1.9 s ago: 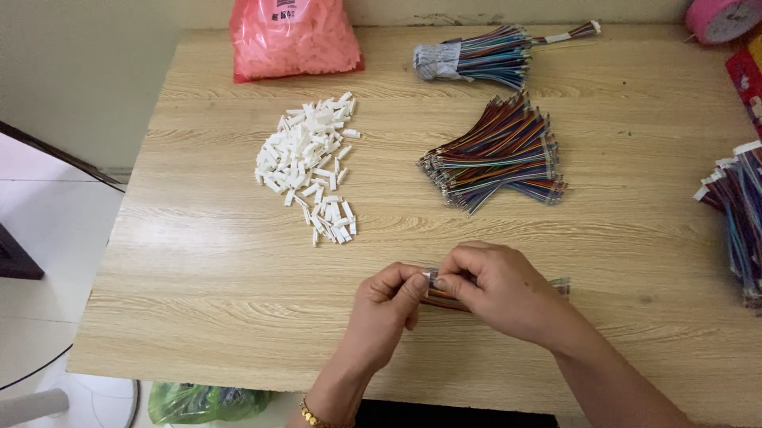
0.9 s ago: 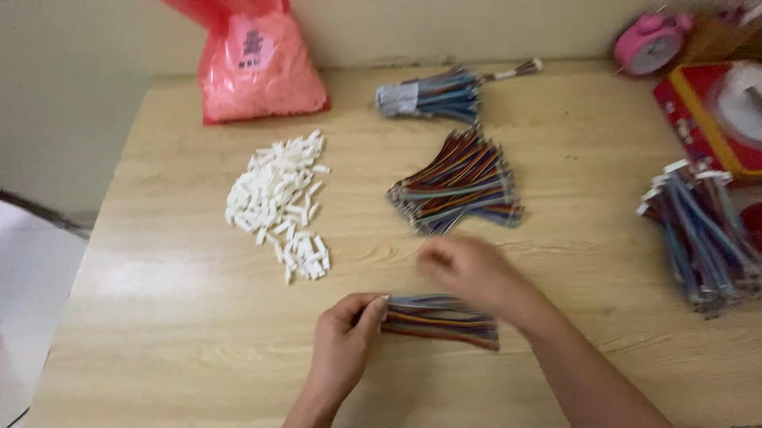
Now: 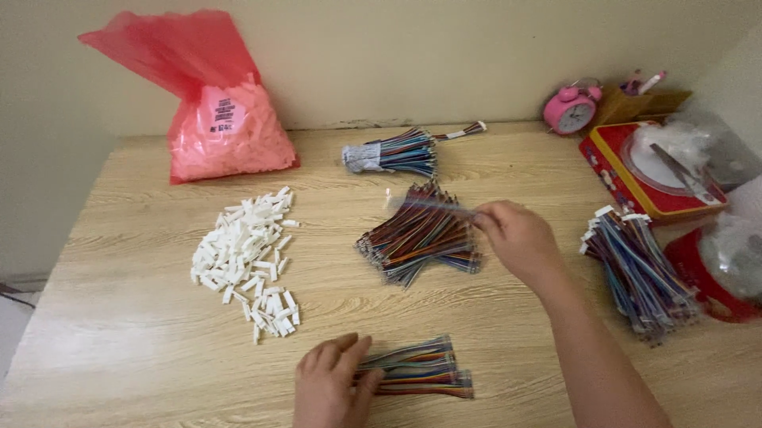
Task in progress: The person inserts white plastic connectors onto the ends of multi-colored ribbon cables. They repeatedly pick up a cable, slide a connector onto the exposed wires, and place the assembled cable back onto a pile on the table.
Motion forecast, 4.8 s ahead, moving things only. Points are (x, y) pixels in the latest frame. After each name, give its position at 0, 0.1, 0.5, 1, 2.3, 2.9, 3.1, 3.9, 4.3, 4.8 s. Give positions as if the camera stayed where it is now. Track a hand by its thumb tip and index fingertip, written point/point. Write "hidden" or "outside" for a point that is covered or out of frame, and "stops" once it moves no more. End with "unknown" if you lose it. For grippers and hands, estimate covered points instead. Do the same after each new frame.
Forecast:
multi-colored ribbon cable: (438, 208) (451, 191) (364, 291) (362, 296) (388, 316) (411, 325) (417, 330) stops
left hand: (377, 374)/(366, 334) (378, 360)/(368, 326) (395, 313)/(402, 310) (390, 318)/(399, 327) (317, 309)/(323, 313) (375, 315)/(377, 325) (379, 317)/(381, 326) (389, 325)/(391, 328) (384, 324)/(389, 331) (383, 323)/(391, 324)
right hand: (481, 225)/(478, 220) (493, 222)/(489, 215) (419, 314)/(409, 307) (410, 330)/(409, 313) (440, 333)/(442, 296) (396, 326)/(391, 306) (396, 324)/(390, 308) (402, 328)/(398, 333) (391, 337)/(392, 333) (395, 331)/(392, 335)

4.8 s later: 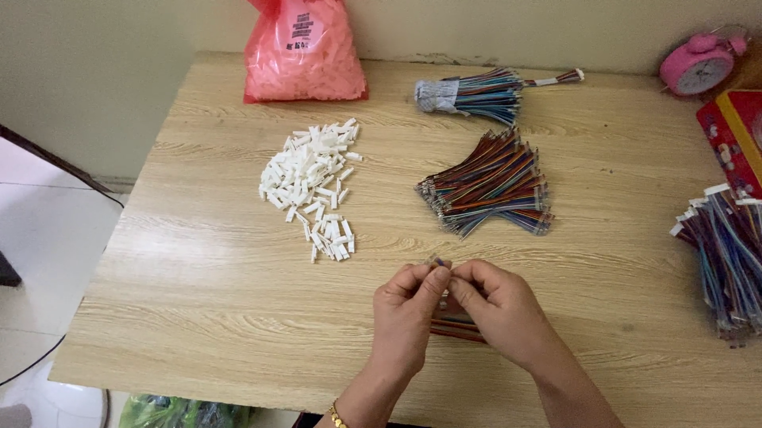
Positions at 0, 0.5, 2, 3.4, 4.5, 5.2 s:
multi-colored ribbon cable: (476, 291) (479, 288) (483, 287) (483, 283) stops
left hand: (442, 273)/(449, 275) (440, 275)/(443, 273) (414, 258)/(444, 261) (424, 265)/(437, 266) (410, 258)/(433, 260) (419, 266)/(433, 274)

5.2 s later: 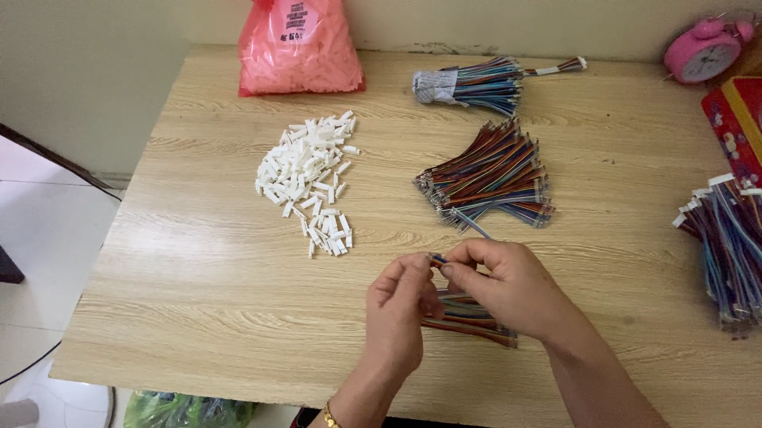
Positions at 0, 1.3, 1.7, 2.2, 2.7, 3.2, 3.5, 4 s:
multi-colored ribbon cable: (482, 270) (457, 240) (448, 238) (444, 233) (445, 238) (449, 244) (451, 245) (455, 245)
white plastic connector: hidden hidden hidden (372, 225) (388, 229) (388, 237) stops
left hand: (417, 259)/(432, 266) (348, 229)/(350, 223) (346, 231)/(345, 230) (370, 230)/(371, 216) (382, 232)/(390, 221) (381, 238)/(391, 228) (382, 240)/(391, 230) (382, 245)/(389, 234)
right hand: (448, 267)/(444, 269) (427, 245)/(430, 253) (418, 240)/(423, 253) (412, 237)/(417, 249) (412, 242)/(419, 251) (413, 250)/(422, 259) stops

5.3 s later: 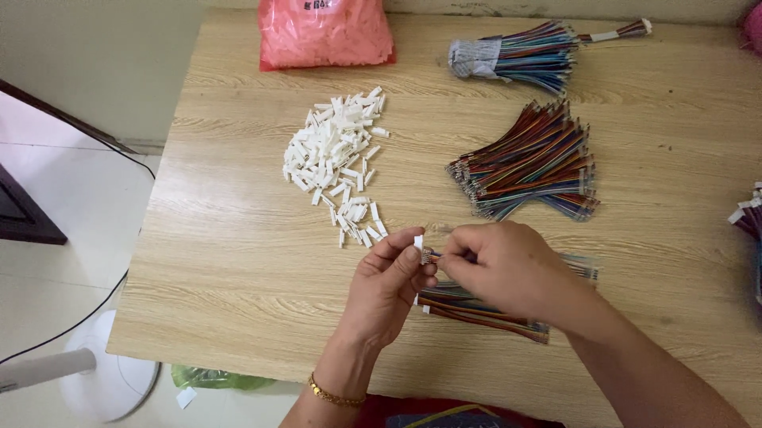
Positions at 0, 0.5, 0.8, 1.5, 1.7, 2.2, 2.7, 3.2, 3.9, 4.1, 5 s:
multi-colored ribbon cable: (494, 257) (497, 257) (498, 256) (501, 260) (502, 261) (508, 261) (511, 262) (510, 266) (509, 276) stops
white plastic connector: (419, 244) (419, 245) (420, 246) (422, 246) (424, 249) (427, 248) (430, 251) stops
left hand: (412, 250)/(420, 234) (414, 251)/(420, 235) (415, 252)/(420, 236) (420, 254)/(424, 234) (423, 257)/(426, 239) (424, 255)/(430, 239) (430, 259)/(435, 241) (430, 258)/(435, 243) (433, 265)/(436, 258) (433, 267)/(438, 261) (424, 261)/(430, 256)
right hand: (447, 262)/(454, 264) (441, 262)/(453, 264) (445, 262)/(456, 271) (451, 263)/(454, 262) (452, 266)/(457, 263) (451, 262)/(460, 262) (446, 265)/(462, 264) (447, 271)/(466, 275) (450, 277)/(467, 283) (447, 279)/(467, 283) (440, 277)/(447, 267)

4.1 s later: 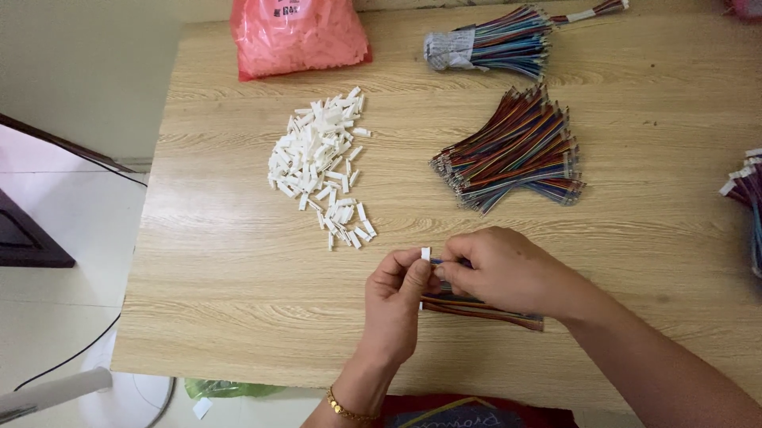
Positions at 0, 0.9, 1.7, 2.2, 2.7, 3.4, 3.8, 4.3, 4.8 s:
left hand: (424, 264)/(429, 258) (414, 259)/(421, 254) (405, 248)/(412, 247) (405, 252)/(413, 250) (411, 254)/(418, 250) (410, 261)/(417, 255) (417, 266)/(426, 260) (422, 267)/(428, 263) (424, 268)/(431, 263)
right hand: (436, 275)/(456, 278) (428, 274)/(436, 263) (440, 271)/(439, 262) (435, 267)/(442, 259) (432, 269)/(437, 260) (431, 280)/(440, 269) (442, 276)/(443, 265) stops

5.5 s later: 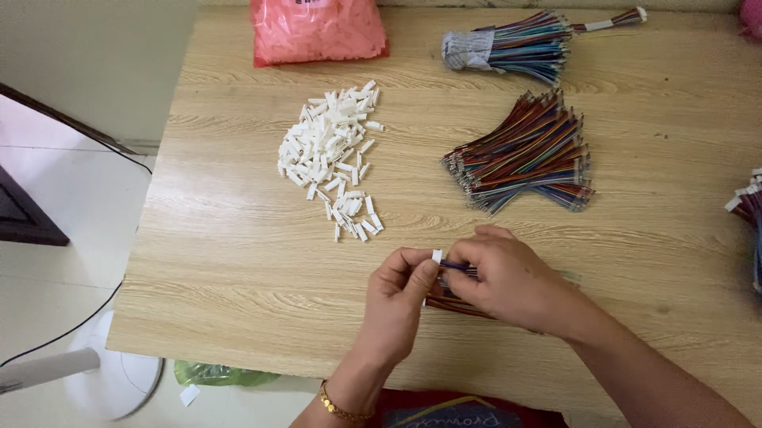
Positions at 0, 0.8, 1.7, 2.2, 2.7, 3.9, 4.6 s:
multi-colored ribbon cable: (504, 273) (450, 248) (439, 253) (474, 256) (503, 260) (492, 270) (494, 272)
white plastic connector: (437, 257) (376, 237) (391, 256) (412, 287) hidden hidden hidden
left hand: (432, 264)/(436, 259) (368, 241)/(376, 232) (466, 264)/(470, 257) (422, 241)/(429, 246) (449, 249)/(455, 252) (444, 256)/(444, 265) (431, 270)/(436, 276)
right hand: (449, 278)/(456, 273) (498, 239)/(489, 250) (477, 262)/(472, 271) (535, 268)/(528, 277) (469, 255)/(466, 245) (459, 263)/(461, 263) (467, 266)/(470, 269)

